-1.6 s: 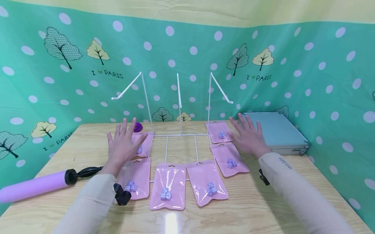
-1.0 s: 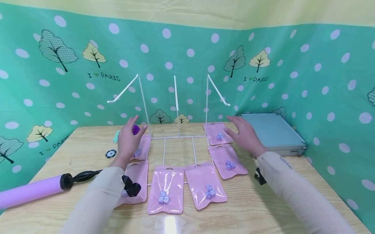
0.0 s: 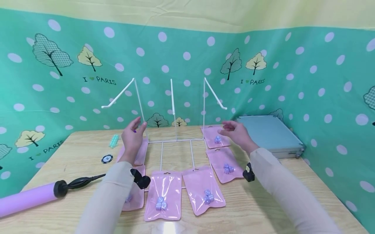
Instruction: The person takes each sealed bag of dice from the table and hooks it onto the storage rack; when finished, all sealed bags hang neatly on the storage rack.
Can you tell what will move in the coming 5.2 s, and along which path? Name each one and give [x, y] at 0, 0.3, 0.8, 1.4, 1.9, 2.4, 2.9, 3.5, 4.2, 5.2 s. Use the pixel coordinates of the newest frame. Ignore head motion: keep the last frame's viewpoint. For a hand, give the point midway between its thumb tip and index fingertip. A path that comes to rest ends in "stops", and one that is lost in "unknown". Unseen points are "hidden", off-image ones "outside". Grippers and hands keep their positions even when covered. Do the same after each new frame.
pink sealed bag of dice: [216, 136] [216, 136] [216, 136] [216, 136] [214, 137] [215, 136] [216, 135] [218, 131] [222, 124] [211, 136]
right hand: [219, 127] [217, 129] [215, 130] [218, 134] [222, 135] [222, 136] [223, 135] [224, 131] [229, 126] [218, 134]

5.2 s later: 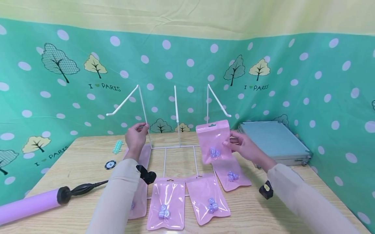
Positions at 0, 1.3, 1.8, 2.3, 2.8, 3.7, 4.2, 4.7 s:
pink sealed bag of dice: [214, 142] [228, 146] [230, 141] [226, 138] [223, 132] [215, 120] [213, 113] [211, 108]
right hand: [221, 140] [242, 148] [243, 143] [239, 139] [234, 132] [224, 120] [220, 114] [220, 110]

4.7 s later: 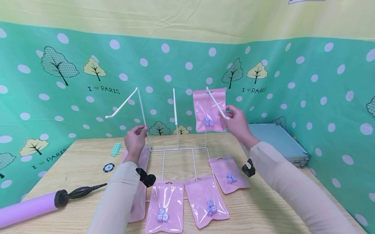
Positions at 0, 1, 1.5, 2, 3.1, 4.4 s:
right hand: [218, 112] [218, 110] [224, 119] [228, 139] [226, 161] [227, 164]

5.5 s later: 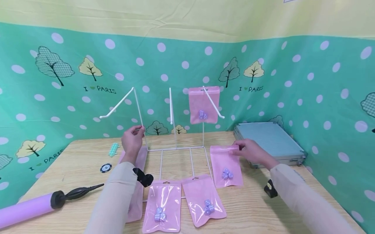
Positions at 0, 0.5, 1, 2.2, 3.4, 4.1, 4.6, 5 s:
pink sealed bag of dice: [226, 166] [228, 162] [231, 154] [224, 148] [218, 135] [214, 125] [211, 121] [208, 116]
right hand: [230, 154] [234, 150] [236, 144] [237, 134] [229, 122] [222, 112] [219, 109] [216, 105]

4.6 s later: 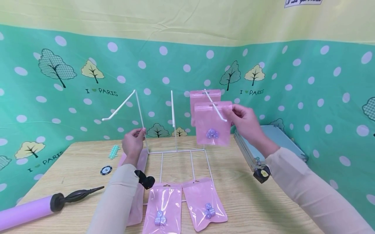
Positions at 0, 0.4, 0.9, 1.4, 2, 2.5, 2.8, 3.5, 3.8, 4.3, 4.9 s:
pink sealed bag of dice: [213, 124] [210, 119] [208, 115] [207, 113] [206, 111] stops
right hand: [221, 111] [217, 108] [216, 103] [215, 100] [215, 99] [220, 101] [220, 110] [217, 145] [215, 157] [209, 173] [205, 181]

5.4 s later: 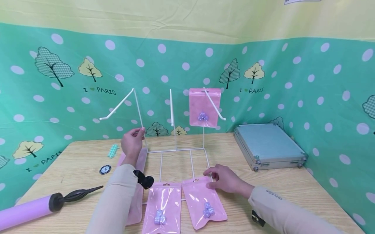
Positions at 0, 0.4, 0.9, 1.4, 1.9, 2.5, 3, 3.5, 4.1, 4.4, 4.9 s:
pink sealed bag of dice: [204, 202] [204, 202] [203, 203] [204, 199] [204, 181] [197, 175] [186, 165] [176, 157] [171, 151] [171, 143] [171, 130]
right hand: [204, 184] [205, 184] [206, 185] [210, 179] [216, 169] [211, 158] [201, 145] [193, 136] [187, 132] [186, 125] [183, 114]

